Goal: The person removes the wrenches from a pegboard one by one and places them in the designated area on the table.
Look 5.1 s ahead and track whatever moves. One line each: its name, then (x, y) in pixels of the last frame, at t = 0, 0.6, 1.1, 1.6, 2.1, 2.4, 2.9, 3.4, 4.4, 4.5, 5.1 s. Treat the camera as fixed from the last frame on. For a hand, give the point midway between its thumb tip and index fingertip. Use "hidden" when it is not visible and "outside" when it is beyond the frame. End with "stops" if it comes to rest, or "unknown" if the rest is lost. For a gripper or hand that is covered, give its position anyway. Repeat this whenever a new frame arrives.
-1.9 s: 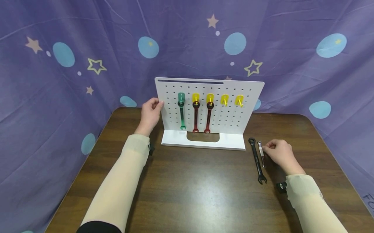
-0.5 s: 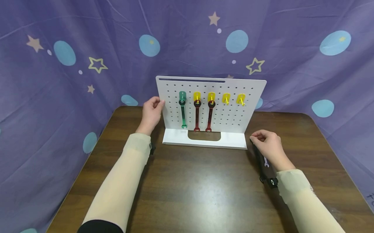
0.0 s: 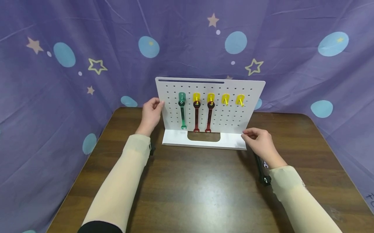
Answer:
red combination wrench: (209, 117) (209, 117) (209, 117) (209, 117) (209, 117) (209, 117) (209, 117) (209, 118) (211, 124) stops
right hand: (239, 134) (229, 130) (222, 127) (216, 124) (211, 122) (209, 121) (205, 118) (205, 119) (206, 122) stops

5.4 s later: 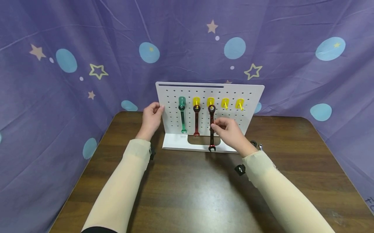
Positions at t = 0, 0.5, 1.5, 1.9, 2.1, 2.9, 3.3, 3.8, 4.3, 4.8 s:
red combination wrench: (212, 128) (212, 128) (219, 131) (222, 133) (225, 134) (232, 137) (236, 138) (242, 139) (249, 139) (255, 142)
right hand: (207, 126) (207, 125) (214, 129) (218, 131) (220, 132) (227, 135) (232, 136) (237, 137) (244, 137) (250, 139)

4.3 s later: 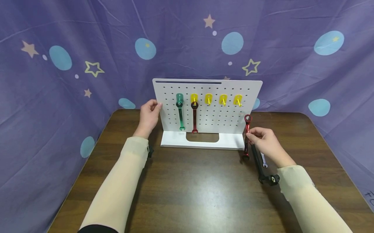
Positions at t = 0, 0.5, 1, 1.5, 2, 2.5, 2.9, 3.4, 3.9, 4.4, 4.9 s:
red combination wrench: (247, 136) (253, 139) (257, 142) (262, 146) (264, 149) (269, 153) (271, 156) (272, 157) stops
right hand: (242, 134) (249, 135) (253, 138) (256, 141) (259, 144) (263, 148) (265, 151) (266, 152) stops

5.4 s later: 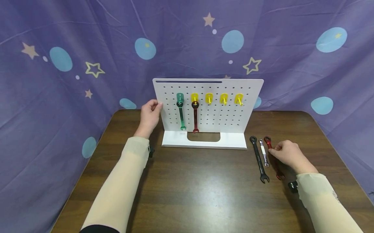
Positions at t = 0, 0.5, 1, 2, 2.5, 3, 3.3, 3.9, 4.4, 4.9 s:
right hand: (269, 153) (265, 141) (257, 135) (234, 130) (224, 130) (218, 129) (215, 128) (209, 127) (202, 125) (197, 123)

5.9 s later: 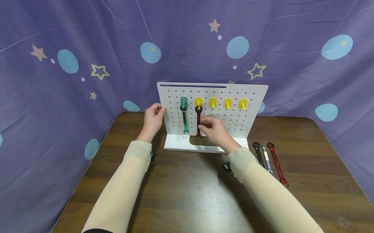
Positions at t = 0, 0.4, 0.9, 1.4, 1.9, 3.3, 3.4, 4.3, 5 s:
red combination wrench: (199, 122) (198, 123) (199, 125) (199, 126) (199, 127) (201, 127) (200, 128) (201, 129) (204, 130)
right hand: (194, 124) (194, 126) (194, 127) (194, 127) (194, 127) (195, 127) (195, 127) (196, 128) (200, 130)

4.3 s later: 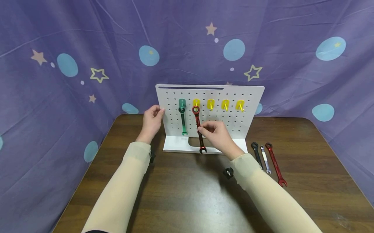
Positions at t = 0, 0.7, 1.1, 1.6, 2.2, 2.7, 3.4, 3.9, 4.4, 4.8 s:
red combination wrench: (199, 130) (203, 131) (208, 133) (215, 136) (223, 138) (228, 140) (238, 143) (244, 144) (250, 146) (257, 148)
right hand: (194, 129) (198, 131) (202, 133) (210, 135) (218, 137) (223, 139) (233, 142) (239, 143) (245, 145) (252, 146)

